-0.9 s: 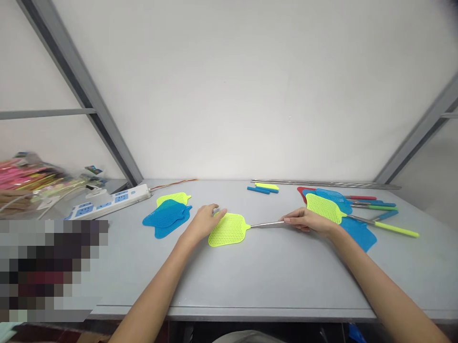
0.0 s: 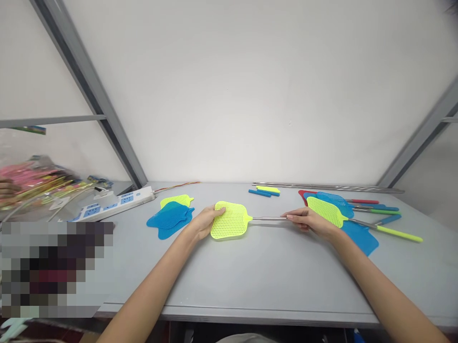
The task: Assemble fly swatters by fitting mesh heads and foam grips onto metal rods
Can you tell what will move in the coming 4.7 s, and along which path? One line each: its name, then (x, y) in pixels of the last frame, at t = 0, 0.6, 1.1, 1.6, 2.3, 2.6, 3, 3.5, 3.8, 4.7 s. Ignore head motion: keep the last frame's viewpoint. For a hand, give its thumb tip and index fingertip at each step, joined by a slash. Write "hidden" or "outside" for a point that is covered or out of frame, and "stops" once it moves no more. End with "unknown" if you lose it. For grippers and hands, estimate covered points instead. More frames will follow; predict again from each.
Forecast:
neon yellow mesh swatter head: (230, 220) (231, 223) (232, 223) (234, 222) (229, 217) (226, 216) (228, 217) (230, 218) (232, 217) (221, 209)
thin metal rod: (274, 218) (275, 223) (276, 223) (277, 224) (275, 217) (272, 223) (272, 223) (274, 222) (275, 220) (270, 204)
left hand: (229, 208)/(231, 208) (239, 215)/(241, 214) (240, 217)/(242, 215) (241, 218)/(244, 215) (233, 207)/(236, 208) (232, 207)/(234, 209) (234, 210)/(233, 210) (236, 210)/(235, 210) (237, 209)/(237, 210) (223, 196)/(226, 199)
right hand: (289, 218)/(281, 219) (290, 223)/(282, 225) (288, 224)/(283, 229) (289, 225)/(287, 229) (293, 221)/(287, 222) (289, 225)/(285, 232) (288, 225)/(283, 232) (289, 223)/(286, 232) (291, 220)/(287, 226) (297, 202)/(286, 209)

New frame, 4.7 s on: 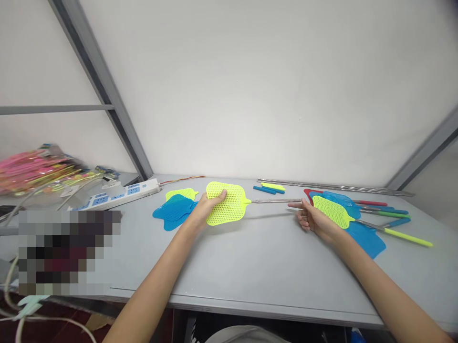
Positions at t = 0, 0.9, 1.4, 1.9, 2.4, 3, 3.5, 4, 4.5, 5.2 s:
neon yellow mesh swatter head: (226, 203) (226, 206) (227, 207) (227, 207) (218, 199) stops
thin metal rod: (276, 201) (274, 205) (274, 209) (274, 207) (264, 188) (264, 188) (265, 188) (265, 189) (265, 189) (264, 200)
neon yellow foam grip: (273, 187) (273, 187) (276, 187) (277, 184) (286, 185) (295, 191) (298, 190) (299, 191) (299, 192) (295, 198)
left hand: (229, 190)/(232, 193) (228, 192)/(232, 196) (230, 194)/(234, 198) (229, 194)/(233, 198) (217, 186)/(222, 188) (217, 186)/(221, 188) (216, 185)/(222, 187) (217, 186)/(222, 188) (218, 186)/(223, 189) (218, 189)/(221, 192)
right hand: (302, 200)/(291, 207) (289, 195)/(286, 195) (284, 188)/(283, 188) (287, 186)/(285, 186) (298, 189)/(293, 188) (303, 193)/(297, 191) (304, 193)/(298, 192) (305, 193)/(299, 191) (305, 194)/(299, 192) (310, 192)/(304, 194)

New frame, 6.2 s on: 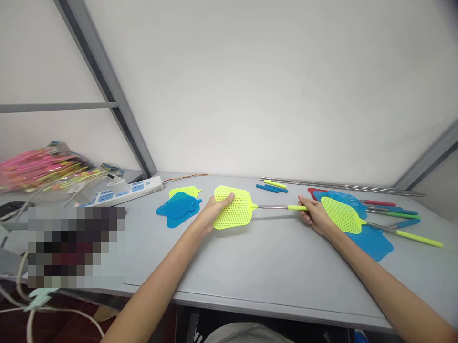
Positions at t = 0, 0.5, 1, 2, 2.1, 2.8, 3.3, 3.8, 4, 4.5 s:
neon yellow mesh swatter head: (233, 207) (237, 212) (239, 215) (239, 210) (237, 207) (224, 236) (222, 239) (226, 246) (226, 247) (247, 262)
thin metal rod: (278, 207) (278, 210) (279, 212) (279, 208) (276, 210) (269, 228) (267, 229) (269, 227) (271, 226) (277, 224)
neon yellow foam grip: (299, 208) (297, 210) (297, 212) (297, 208) (293, 210) (286, 224) (283, 226) (289, 220) (290, 218) (297, 209)
left hand: (236, 194)/(239, 198) (245, 201)/(244, 204) (247, 204)/(246, 206) (244, 197)/(244, 200) (237, 194)/(232, 191) (265, 234)/(260, 238) (263, 232)/(259, 238) (265, 231)/(262, 239) (266, 230)/(264, 238) (271, 232)/(266, 241)
right hand: (299, 197)/(296, 205) (297, 201)/(293, 205) (295, 203)/(292, 206) (299, 203)/(297, 210) (297, 209)/(300, 217) (287, 221)/(295, 232) (283, 223)/(283, 231) (287, 217)/(284, 220) (291, 216)/(286, 217) (300, 201)/(294, 206)

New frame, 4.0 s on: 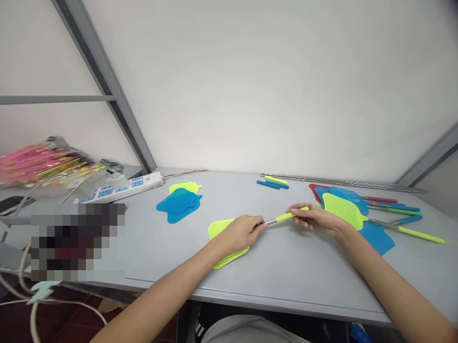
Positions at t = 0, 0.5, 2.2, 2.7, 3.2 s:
neon yellow mesh swatter head: (227, 242) (248, 257) hidden (362, 219) (362, 219)
thin metal rod: (271, 222) (278, 220) hidden (393, 226) hidden
neon yellow foam grip: (291, 214) (298, 205) hidden (412, 231) hidden
right hand: (292, 211)/(287, 213) (301, 197)/(296, 202) unknown

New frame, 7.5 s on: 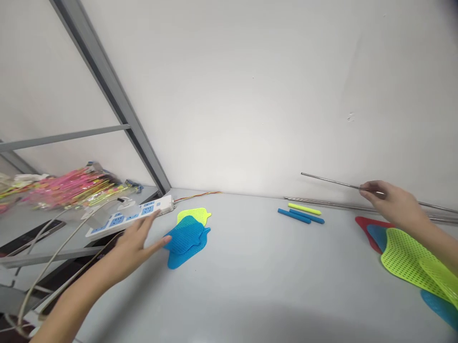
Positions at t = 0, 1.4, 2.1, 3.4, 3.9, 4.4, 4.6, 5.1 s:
long metal rod: (379, 192) (335, 215) (346, 193) (309, 302) (303, 302) (301, 286) (305, 278) (310, 280)
left hand: (168, 234)/(161, 211) (237, 235)/(255, 217) (227, 225)/(234, 226) (266, 295)/(263, 296) (266, 290)/(260, 304) (247, 266)/(242, 275) (229, 253)/(234, 266) (239, 260)/(238, 272)
right hand: (363, 193)/(361, 190) (315, 228)/(283, 214) (307, 221)/(294, 223) unknown

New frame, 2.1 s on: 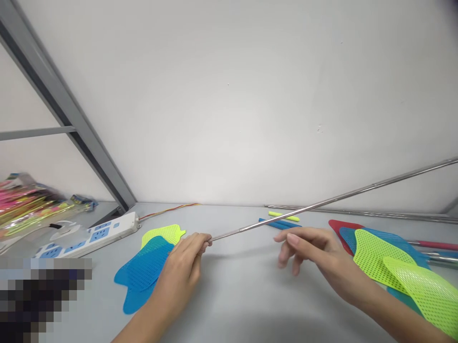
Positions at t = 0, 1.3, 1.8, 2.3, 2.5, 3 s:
long metal rod: (322, 203) (295, 329) (290, 332) (286, 311) (290, 301) (295, 302)
left hand: (202, 248)/(211, 248) (249, 330)/(246, 331) (250, 325)/outside (227, 295)/(221, 308) (206, 282)/(212, 299) (218, 289)/(217, 305)

